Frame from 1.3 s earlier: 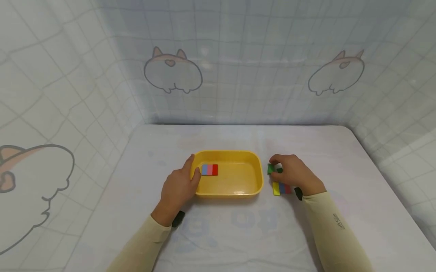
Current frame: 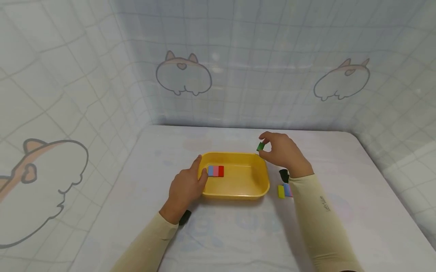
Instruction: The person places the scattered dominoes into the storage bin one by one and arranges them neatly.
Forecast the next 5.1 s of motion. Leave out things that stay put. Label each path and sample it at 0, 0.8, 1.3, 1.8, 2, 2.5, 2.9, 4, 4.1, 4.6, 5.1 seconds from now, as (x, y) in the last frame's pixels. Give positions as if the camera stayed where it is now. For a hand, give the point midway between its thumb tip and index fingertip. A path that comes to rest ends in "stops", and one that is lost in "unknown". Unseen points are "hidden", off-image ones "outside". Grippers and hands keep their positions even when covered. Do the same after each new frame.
green domino: (261, 147) (227, 149) (222, 159) (221, 164) (223, 166) (227, 171) stops
right hand: (255, 147) (221, 150) (216, 158) (214, 164) (215, 167) (219, 171) (220, 171) (219, 172) (219, 172) (220, 171) (240, 162)

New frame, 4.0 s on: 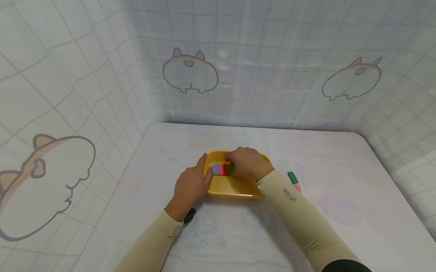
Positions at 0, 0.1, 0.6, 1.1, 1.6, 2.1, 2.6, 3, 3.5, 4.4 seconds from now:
right hand: (224, 170) (224, 170) (226, 169) (246, 161) (278, 164) (280, 182) (279, 192) (279, 193) (280, 193) (282, 190)

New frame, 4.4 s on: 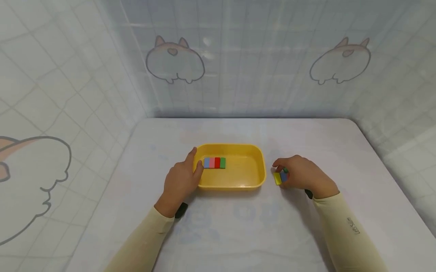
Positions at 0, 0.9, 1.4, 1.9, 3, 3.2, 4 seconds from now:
yellow domino: (277, 178) (276, 176) (275, 174) (271, 155) (220, 149) (217, 152) (221, 160)
right hand: (273, 180) (270, 175) (269, 173) (265, 155) (214, 149) (211, 151) (213, 159)

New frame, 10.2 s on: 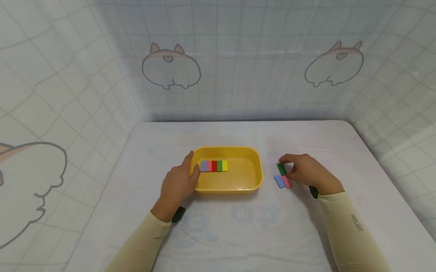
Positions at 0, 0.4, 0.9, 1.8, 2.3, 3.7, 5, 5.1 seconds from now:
dark green domino: (282, 169) (282, 166) (283, 162) (278, 159) (261, 142) (225, 153) (231, 164) (231, 165)
right hand: (279, 170) (279, 166) (280, 163) (274, 157) (257, 143) (220, 154) (226, 164) (226, 164)

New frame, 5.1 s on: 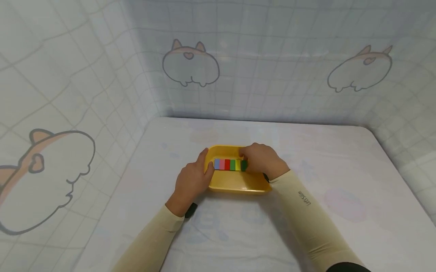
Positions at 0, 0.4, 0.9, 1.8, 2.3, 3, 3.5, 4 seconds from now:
right hand: (239, 164) (238, 165) (237, 165) (254, 161) (278, 168) (287, 182) (289, 184) (291, 183)

